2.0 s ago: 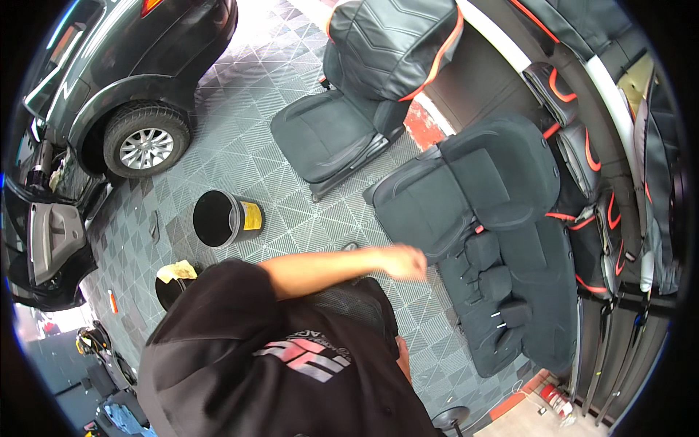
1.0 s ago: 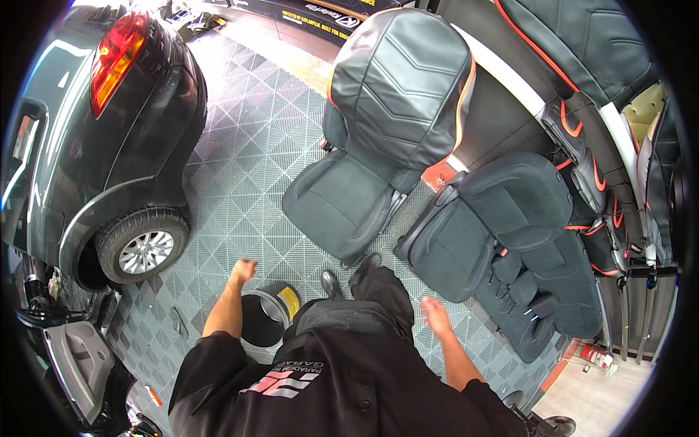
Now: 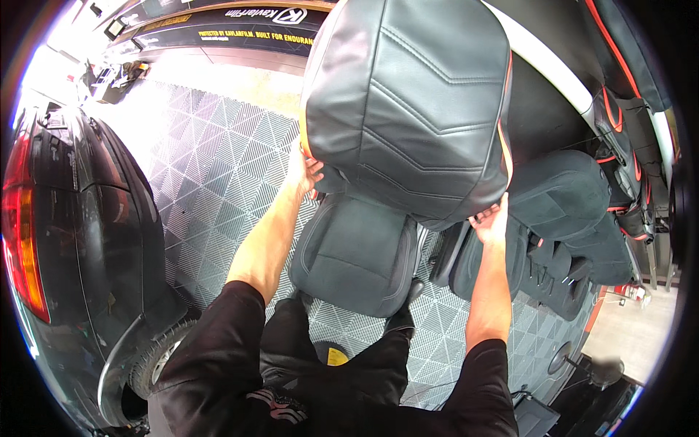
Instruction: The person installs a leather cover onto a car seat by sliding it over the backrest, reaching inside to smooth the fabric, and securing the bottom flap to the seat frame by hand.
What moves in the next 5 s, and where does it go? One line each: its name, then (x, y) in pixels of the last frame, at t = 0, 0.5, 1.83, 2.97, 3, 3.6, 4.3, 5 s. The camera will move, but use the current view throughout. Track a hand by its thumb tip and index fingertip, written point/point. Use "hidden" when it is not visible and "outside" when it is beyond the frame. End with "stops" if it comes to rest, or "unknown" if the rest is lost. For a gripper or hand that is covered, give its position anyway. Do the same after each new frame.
black leather seat cover with orange trim: (408, 109) (404, 123) (406, 139) (400, 143) (401, 145) (395, 142) stops
left hand: (299, 135)/(316, 149) (294, 131)/(305, 136) (290, 149)/(295, 150) (310, 136)/(315, 137) (311, 136)/(315, 137) (272, 344)/(267, 343) (294, 399)/(291, 387) (207, 290)/(212, 284)
right hand: (506, 193)/(485, 196) (480, 200)/(473, 207) (464, 203)/(455, 205) (471, 196)/(464, 199) (471, 197)/(463, 200) (349, 343)/(348, 340) (329, 381)/(333, 382) (361, 404)/(356, 400)

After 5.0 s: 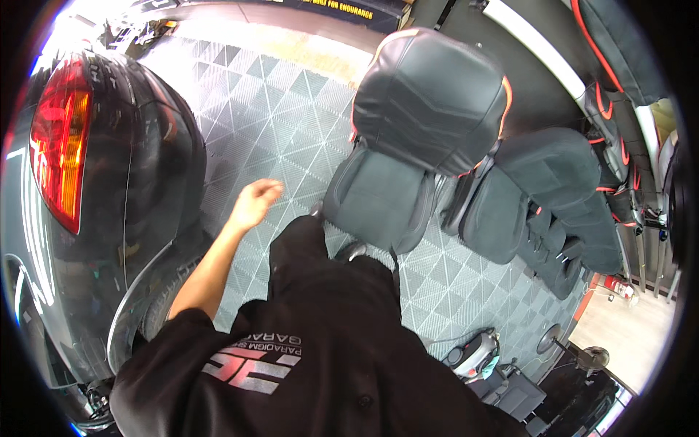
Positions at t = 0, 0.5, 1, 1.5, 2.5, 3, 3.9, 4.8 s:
black leather seat cover with orange trim: (430, 103) (430, 103) (446, 103) (436, 107) (426, 138) (417, 144) (441, 86) (430, 97)
left hand: (279, 190)/(280, 188) (347, 78)/(348, 79) (392, 69)/(391, 61) (355, 58)/(358, 60) (349, 72)/(365, 85) (346, 107)/(353, 117) (444, 57)/(444, 34) (421, 77)/(429, 60)
right hand: (388, 326)/(381, 325) (500, 140)/(518, 140) (513, 129)/(512, 132) (522, 155)/(512, 153) (501, 164)/(492, 163) (506, 149)/(496, 149) (512, 67)/(517, 68) (436, 78)/(443, 69)

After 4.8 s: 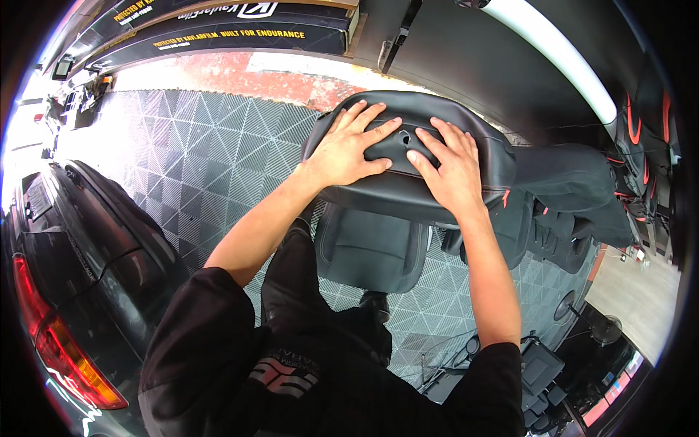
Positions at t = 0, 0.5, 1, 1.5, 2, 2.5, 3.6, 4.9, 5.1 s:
black leather seat cover with orange trim: (406, 169) (405, 171) (415, 171) (415, 167) (415, 172) (411, 172) (408, 175) (431, 176) (431, 173)
left hand: (390, 158)/(399, 123) (395, 145)/(399, 116) (403, 148)/(414, 123) (418, 146)/(420, 122) (418, 151)/(424, 118) (399, 164)/(407, 123) (403, 151)/(410, 129) (452, 170)/(462, 138) (453, 170)/(463, 141)
right hand: (412, 158)/(423, 132) (416, 151)/(422, 127) (434, 150)/(436, 128) (435, 149)/(436, 127) (431, 139)/(448, 124) (424, 143)/(443, 123) (425, 152)/(425, 134) (469, 184)/(492, 157) (469, 184)/(495, 161)

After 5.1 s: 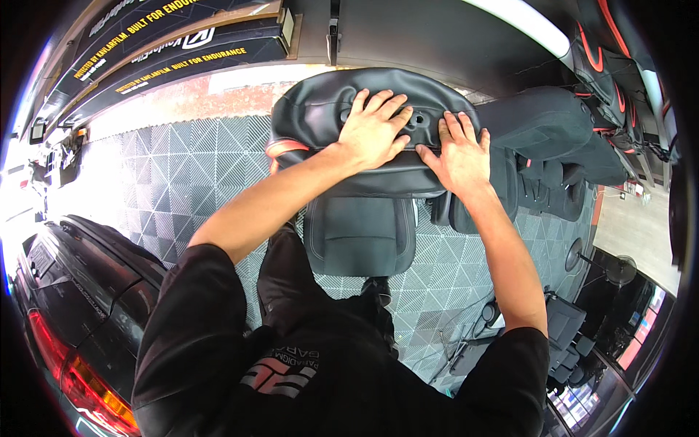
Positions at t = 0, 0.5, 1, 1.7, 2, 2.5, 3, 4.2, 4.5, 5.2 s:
left hand: (405, 139)/(408, 109) (415, 140)/(423, 112) (419, 133)/(427, 108) (391, 126)/(396, 107) (405, 143)/(422, 117) (428, 132)/(430, 114) (414, 138)/(423, 108) (382, 115)/(379, 94) (385, 118)/(377, 97) (399, 118)/(400, 100)
right hand: (424, 148)/(448, 121) (430, 144)/(438, 114) (429, 139)/(435, 117) (443, 127)/(441, 116) (448, 140)/(450, 127) (445, 150)/(450, 125) (436, 154)/(427, 133) (399, 127)/(422, 103) (404, 120)/(426, 99) (416, 134)/(417, 111)

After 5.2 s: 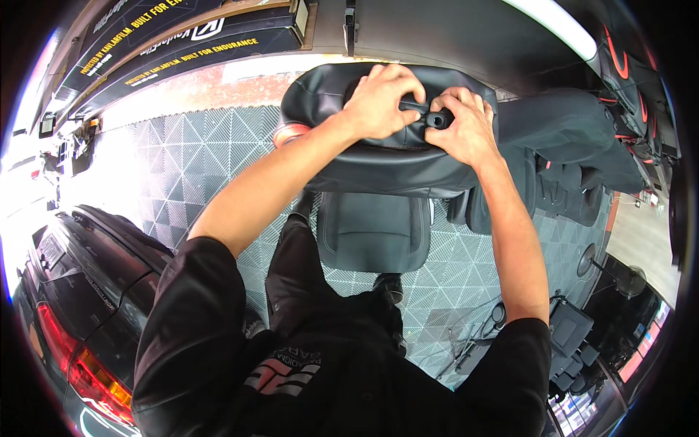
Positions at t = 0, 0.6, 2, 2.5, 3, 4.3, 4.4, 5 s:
black leather seat cover with orange trim: (388, 144) (393, 144) (375, 121) (365, 124) (361, 109) (358, 147) (366, 145) (387, 145)
left hand: (417, 116)/(419, 97) (425, 129)/(434, 106) (284, 157)/(294, 162) (294, 149)/(306, 150) (300, 147)/(310, 148) (297, 146)/(307, 144) (299, 146)/(309, 144) (321, 152)/(319, 142)
right hand: (435, 133)/(437, 109) (434, 140)/(442, 107) (451, 171)/(438, 172) (448, 178)/(442, 173) (442, 161)/(442, 158) (414, 202)/(411, 190) (418, 201)/(416, 188) (421, 211)/(415, 200)

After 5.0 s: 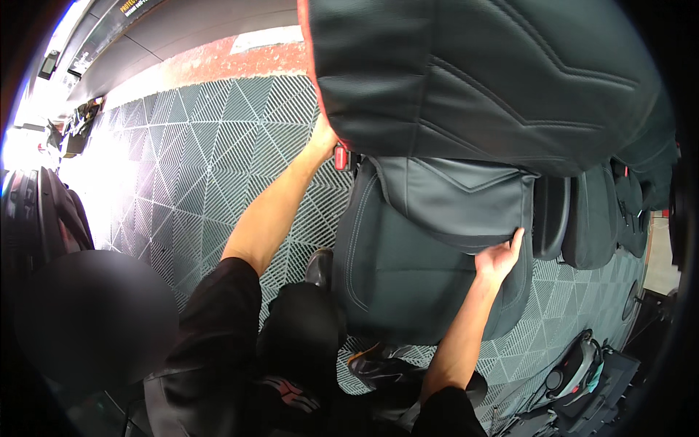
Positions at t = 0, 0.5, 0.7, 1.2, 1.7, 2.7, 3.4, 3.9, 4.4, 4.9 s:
black leather seat cover with orange trim: (470, 96) (487, 92) (489, 92) (480, 96) (484, 87) (457, 158) (439, 141) (548, 143) (472, 92) (451, 89)
dark fabric front car seat: (421, 273) (421, 273) (421, 273) (421, 273) (421, 273) (416, 272) (421, 266) (406, 242) (453, 264) (433, 250)
left hand: (351, 113)/(349, 100) (347, 84)/(367, 96) (335, 94)/(344, 111) (389, 179)/(379, 175) (421, 149)/(420, 114) (342, 219)/(334, 218) (341, 231)/(331, 224) (543, 73)/(566, 23) unknown
right hand: (518, 227)/(503, 211) (460, 193)/(466, 188) (454, 227)/(447, 240) (504, 205)/(509, 205) (507, 223)/(523, 213) (493, 279)/(510, 287) (508, 271)/(521, 286) (520, 182)/(523, 198) (543, 193)/(540, 201) (531, 196)/(551, 202)

